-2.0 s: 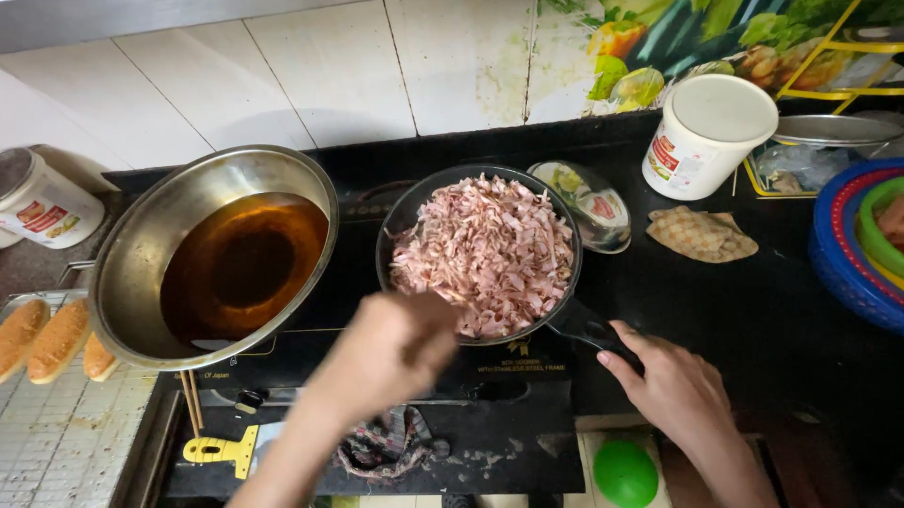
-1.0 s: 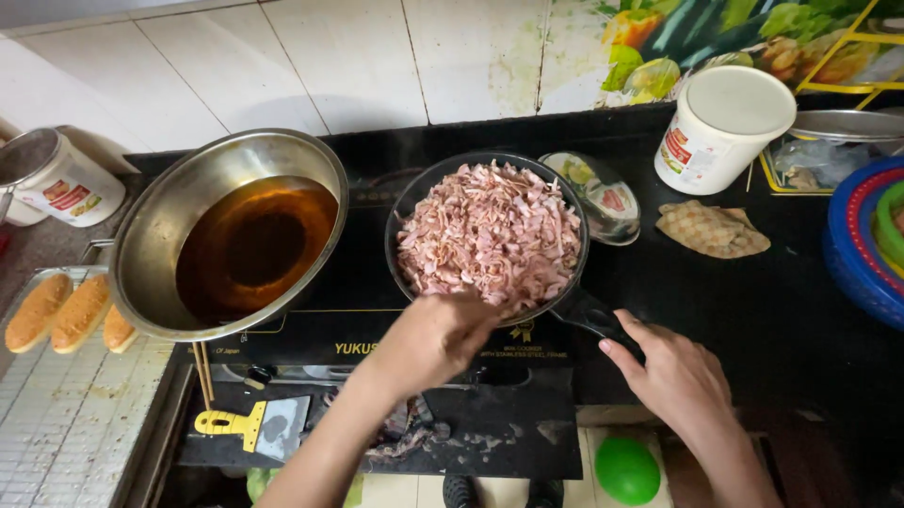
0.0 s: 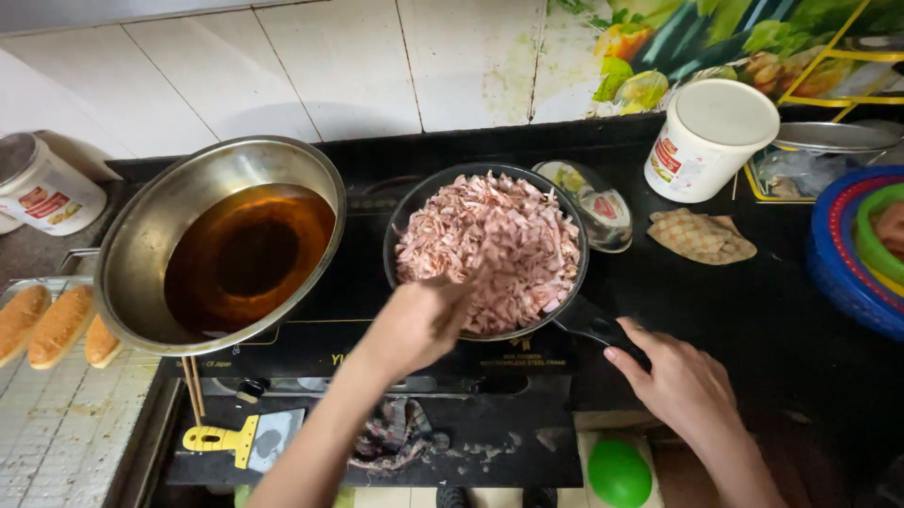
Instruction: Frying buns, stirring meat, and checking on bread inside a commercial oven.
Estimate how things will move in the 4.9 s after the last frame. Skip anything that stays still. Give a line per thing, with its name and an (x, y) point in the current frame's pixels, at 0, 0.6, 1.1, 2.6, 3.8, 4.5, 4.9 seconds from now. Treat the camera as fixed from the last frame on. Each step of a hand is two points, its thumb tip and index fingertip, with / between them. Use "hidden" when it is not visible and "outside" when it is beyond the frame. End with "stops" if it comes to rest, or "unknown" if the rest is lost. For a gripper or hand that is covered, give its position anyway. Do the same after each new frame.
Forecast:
pair of wooden chopsticks: (479, 275) (485, 273) (428, 315) (553, 368) stops
green colander of sausages: (884, 230) (884, 230) (884, 230) (884, 230) outside outside outside
left hand: (466, 298)/(476, 301) (463, 297)/(458, 317) (413, 376)/(421, 353) (536, 467)/(587, 442) (664, 471)/(638, 446) outside/(838, 483) outside
right hand: (615, 357)/(628, 326) (609, 357)/(624, 326) (610, 354)/(626, 320) outside outside outside outside

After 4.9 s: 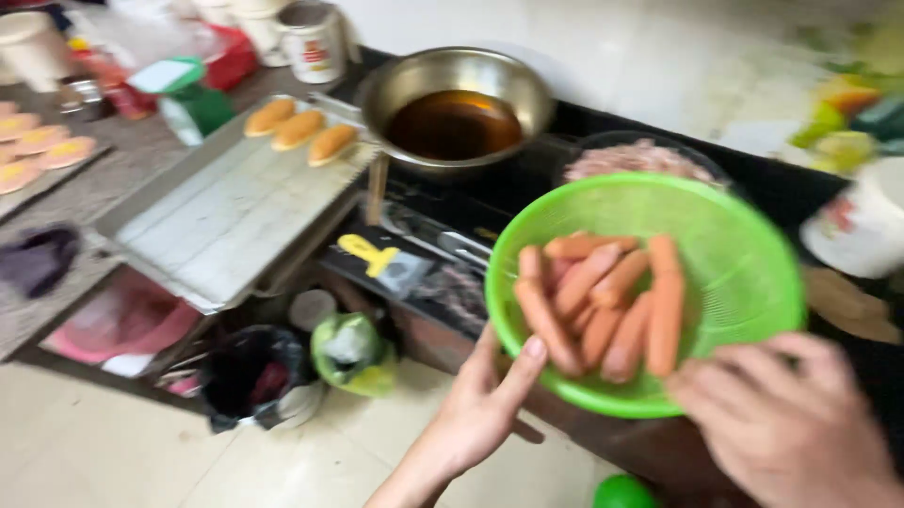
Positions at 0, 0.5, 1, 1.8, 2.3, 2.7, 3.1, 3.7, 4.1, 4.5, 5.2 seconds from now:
green colander of sausages: (643, 294) (331, 351) (407, 335) (458, 292) (449, 292) (445, 290) (444, 289) (438, 286) (438, 286) hidden hidden
gray patterned rag: (455, 294) (455, 294) (532, 334) (573, 341) (554, 333) (548, 329) (544, 328) (524, 303) (476, 350) hidden hidden
left hand: (535, 351)/(528, 308) (268, 414)/(256, 384) (359, 382)/(346, 360) (436, 345)/(412, 325) (438, 346)/(415, 330) (444, 335)/(409, 327) (432, 328)/(424, 323) (385, 375)/(371, 383) (193, 480)/(196, 459) unknown
right hand: (710, 403)/(672, 368) (427, 348)/(424, 310) (576, 367)/(577, 357) (586, 341)/(589, 336) (567, 335)/(567, 333) (563, 332)/(563, 329) (558, 331)/(560, 330) (532, 330)/(542, 315) (286, 384)/(280, 370) outside unknown

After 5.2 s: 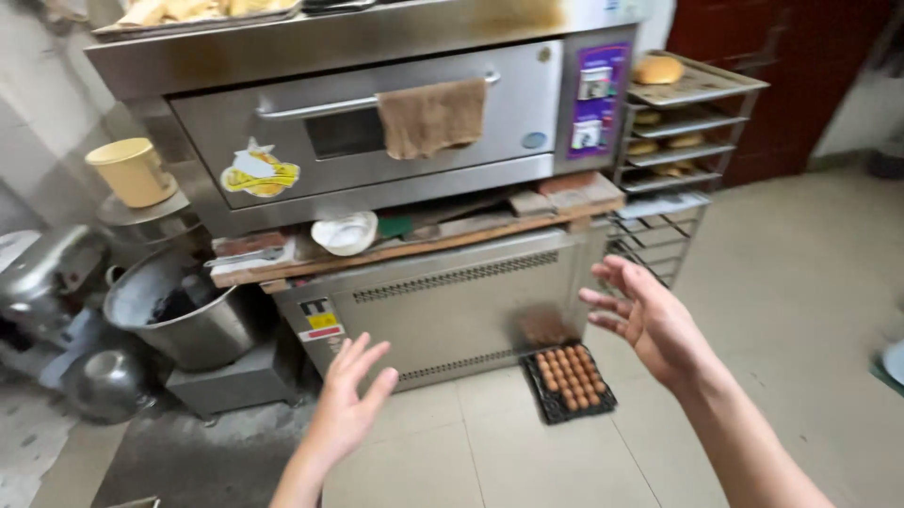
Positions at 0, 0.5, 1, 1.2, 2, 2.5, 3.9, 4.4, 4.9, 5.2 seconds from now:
steel oven door: (374, 130) (374, 130) (368, 127) (372, 126) (380, 165) (376, 164) (378, 150) stops
red and black pliers: hidden outside outside hidden hidden hidden outside outside (494, 12) (510, 81)
black-edged beige pot holder: hidden outside outside outside outside outside outside outside outside (321, 173)
left hand: (392, 376)/(386, 347) (310, 162)/(312, 156) (307, 98)/(318, 97) (305, 111)/(317, 110) (317, 158)/(328, 160) (315, 151)/(326, 151) (317, 103)/(327, 106) (336, 2)/outside outside (295, 158)/(306, 161)
right hand: (629, 271)/(601, 262) (444, 126)/(445, 97) (449, 110)/(446, 91) (447, 116)/(442, 98) (458, 161)/(454, 140) (455, 151)/(451, 130) outside outside (506, 20)/(502, 28) (522, 80)/(511, 97)

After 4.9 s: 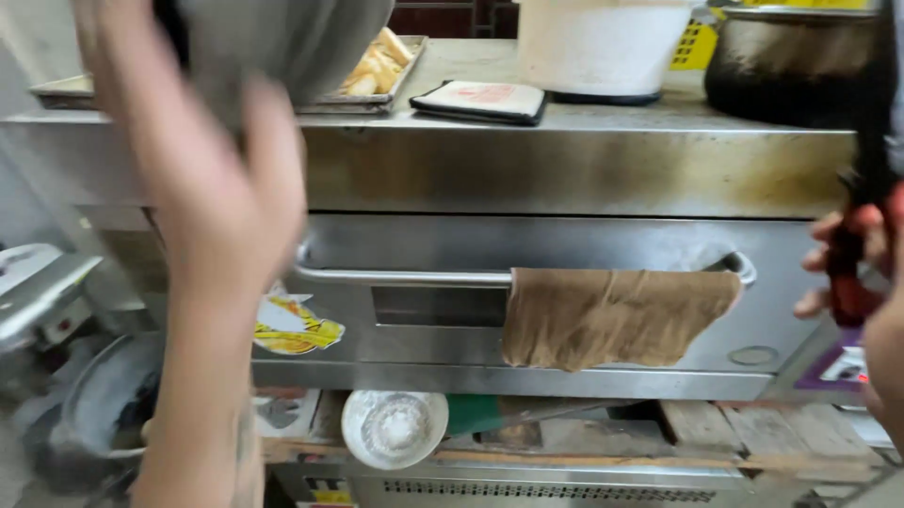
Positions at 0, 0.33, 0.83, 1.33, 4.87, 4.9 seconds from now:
steel oven door: (480, 303) (480, 303) (487, 290) (462, 369) (464, 402) (464, 402)
red and black pliers: (869, 198) (795, 300) outside (744, 448) (420, 312) (421, 310)
black-edged beige pot holder: (275, 49) (378, 391) (424, 268) (420, 450) outside outside
baking tray of round buns: (390, 255) (390, 255) (390, 255) (390, 255) (368, 255) (371, 253)
left hand: (278, 95)/(219, 12) (334, 375)/(355, 363) (382, 274)/(402, 250) (391, 456)/(406, 420) outside outside
right hand: (892, 218)/(840, 215) (810, 294)/(775, 317) outside/(895, 449) (832, 448)/(759, 500) (422, 297)/(426, 313) (423, 294)/(427, 310)

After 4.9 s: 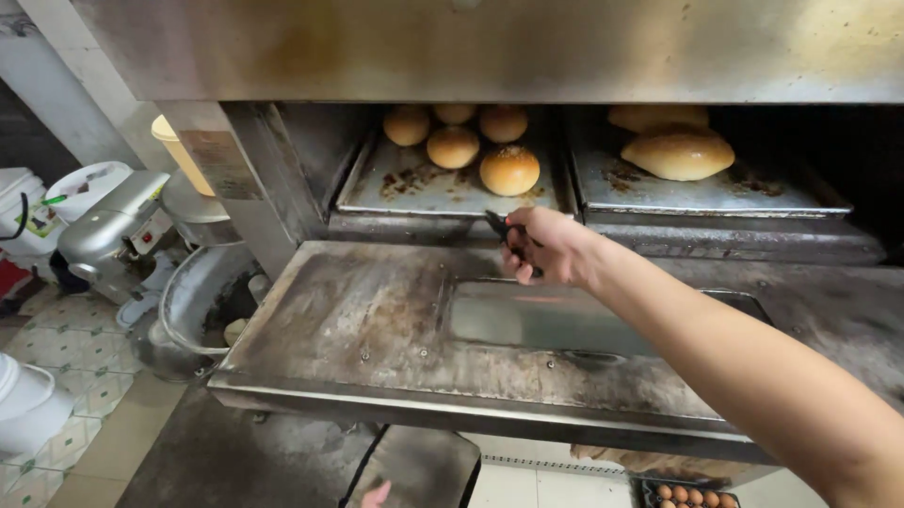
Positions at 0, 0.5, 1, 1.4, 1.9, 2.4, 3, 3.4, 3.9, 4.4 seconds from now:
steel oven door: (551, 332) (553, 344) (564, 323) (578, 298) (575, 209) (555, 209) (555, 209) (555, 209) (555, 209) hidden
red and black pliers: (510, 234) (502, 219) (655, 292) outside outside outside outside outside hidden hidden
black-edged beige pot holder: (418, 470) (477, 471) (482, 402) (488, 329) (494, 187) outside outside outside hidden hidden
left hand: (410, 479)/(424, 485) (447, 445)/(459, 423) unknown
right hand: (507, 218)/(512, 234) (501, 206)/(511, 223) (665, 264)/(654, 312) outside outside outside outside outside unknown

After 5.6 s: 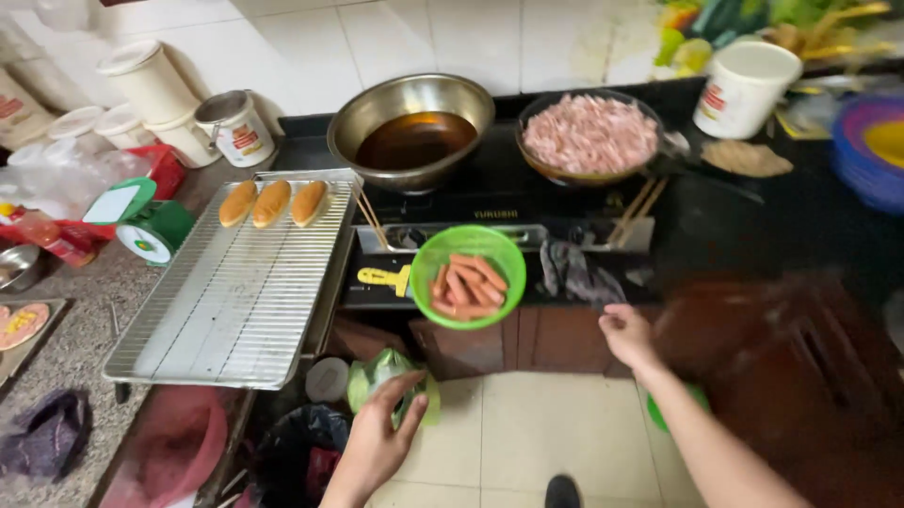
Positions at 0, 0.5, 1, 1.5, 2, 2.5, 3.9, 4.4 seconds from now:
gray patterned rag: (576, 272) (577, 267) (662, 263) (662, 233) (630, 268) (580, 261) hidden hidden
left hand: (423, 402)/(419, 380) (503, 317)/(499, 307) (627, 260)/(635, 256) (668, 219)/(683, 215) (625, 315)/(622, 273) (573, 283)/(556, 261) (97, 430)/(68, 425) outside/(9, 467)
right hand: (604, 322)/(606, 308) (627, 287)/(622, 280) (674, 223)/(669, 229) (689, 257)/(707, 240) (662, 273)/(639, 266) (610, 295)/(614, 275) (355, 271)/(352, 266) (348, 295)/(342, 296)

